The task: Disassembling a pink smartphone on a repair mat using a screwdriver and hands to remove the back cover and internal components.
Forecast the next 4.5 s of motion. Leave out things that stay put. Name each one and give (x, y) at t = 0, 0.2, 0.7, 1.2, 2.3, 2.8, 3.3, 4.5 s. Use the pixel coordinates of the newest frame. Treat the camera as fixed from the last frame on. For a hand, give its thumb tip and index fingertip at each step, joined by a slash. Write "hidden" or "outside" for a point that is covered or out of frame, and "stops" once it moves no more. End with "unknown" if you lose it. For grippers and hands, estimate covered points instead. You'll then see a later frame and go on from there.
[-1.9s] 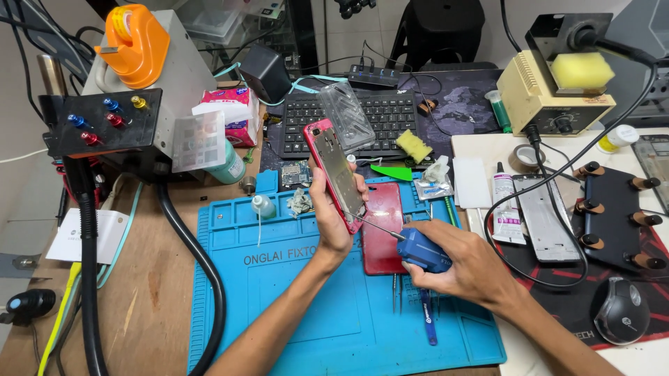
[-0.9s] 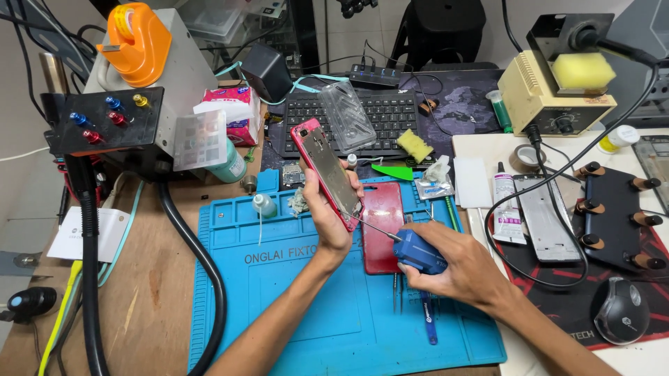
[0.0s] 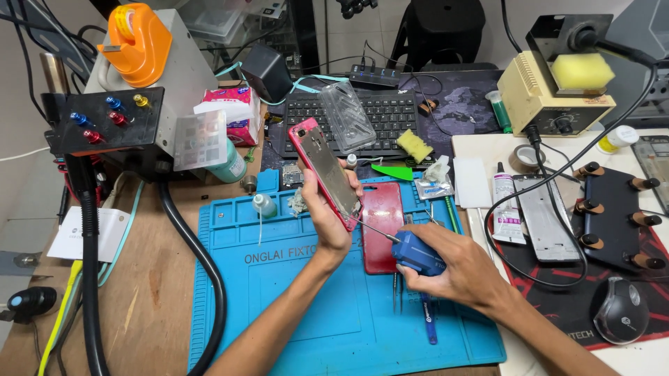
pink smartphone frame: (325, 174) (335, 178) (338, 180) (359, 179) (398, 248) (404, 258) (401, 260) (410, 257)
blue electric screwdriver: (417, 254) (420, 251) (421, 250) (434, 241) (452, 257) (450, 261) (445, 262) (445, 252)
left hand: (306, 172)/(343, 162) (319, 176)/(338, 155) (322, 178)/(340, 157) (333, 168)/(377, 163) (416, 238)/(426, 218) (408, 203)/(410, 183) (377, 176)/(376, 175) (369, 171)/(368, 172)
right hand: (399, 271)/(398, 229) (399, 267)/(399, 225) (401, 267)/(401, 225) (421, 251)/(414, 218) (452, 244)/(414, 228) (444, 248)/(411, 237) (436, 249)/(403, 232) (427, 260)/(413, 231)

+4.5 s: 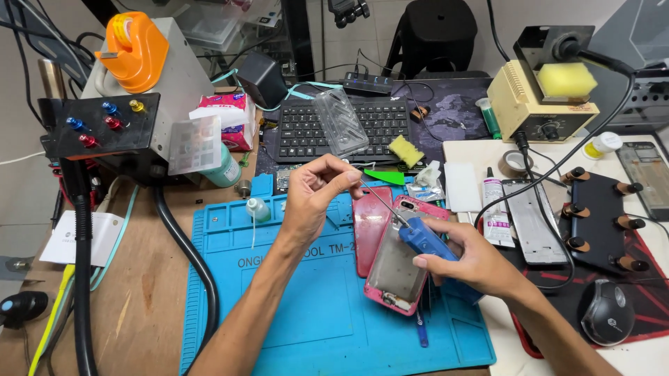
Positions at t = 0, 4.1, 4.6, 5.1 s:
pink smartphone frame: (400, 259) (409, 254) (404, 251) (380, 199)
blue electric screwdriver: (435, 254) (457, 255) (450, 250) (438, 219)
left hand: (359, 174)/(358, 175) outside (376, 195)/(410, 209) (353, 167)/(409, 196)
right hand: (417, 262)/(404, 233) (449, 239)/(418, 229) (442, 242)/(411, 228) (419, 199)/(406, 192)

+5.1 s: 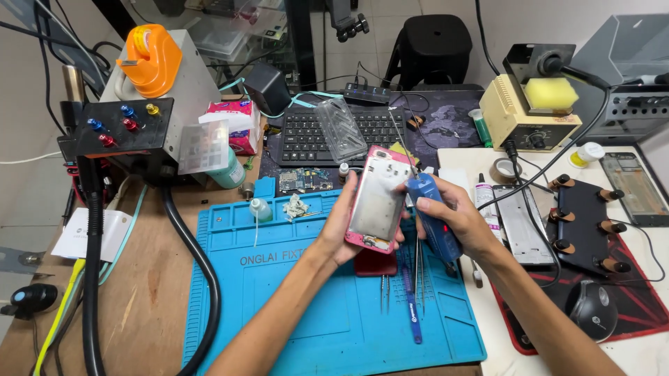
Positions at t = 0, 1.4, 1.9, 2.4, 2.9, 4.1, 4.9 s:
pink smartphone frame: (378, 200) (331, 178) (324, 174) (333, 172) (338, 174) (336, 175) (332, 176)
blue electric screwdriver: (433, 217) (409, 233) (411, 233) (410, 246) stops
left hand: (354, 169)/(406, 196) (302, 169)/(354, 166) (292, 165)/(343, 165) (308, 168)/(347, 160) (313, 171)/(352, 162) (315, 174)/(349, 161) (309, 172)/(349, 163)
right hand: (415, 198)/(403, 192) (391, 253)/(397, 210) (392, 249)/(396, 206) (396, 263)/(395, 225) (395, 267)/(393, 229) (395, 260)/(392, 220) (393, 263)/(389, 222)

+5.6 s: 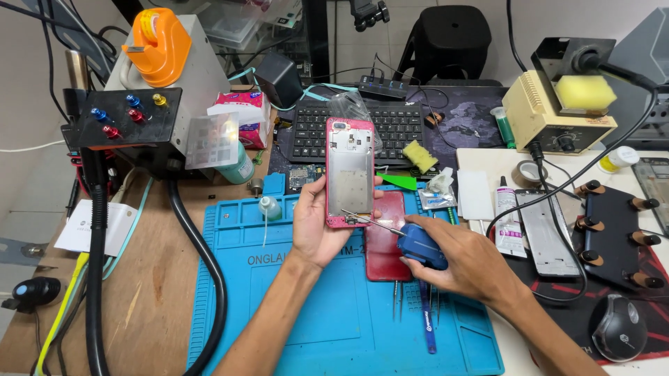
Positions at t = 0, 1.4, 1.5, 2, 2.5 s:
left hand: (324, 171)/(359, 161) (344, 182)/(356, 152) (343, 182)/(354, 151) (339, 183)/(349, 152) (334, 183)/(350, 152)

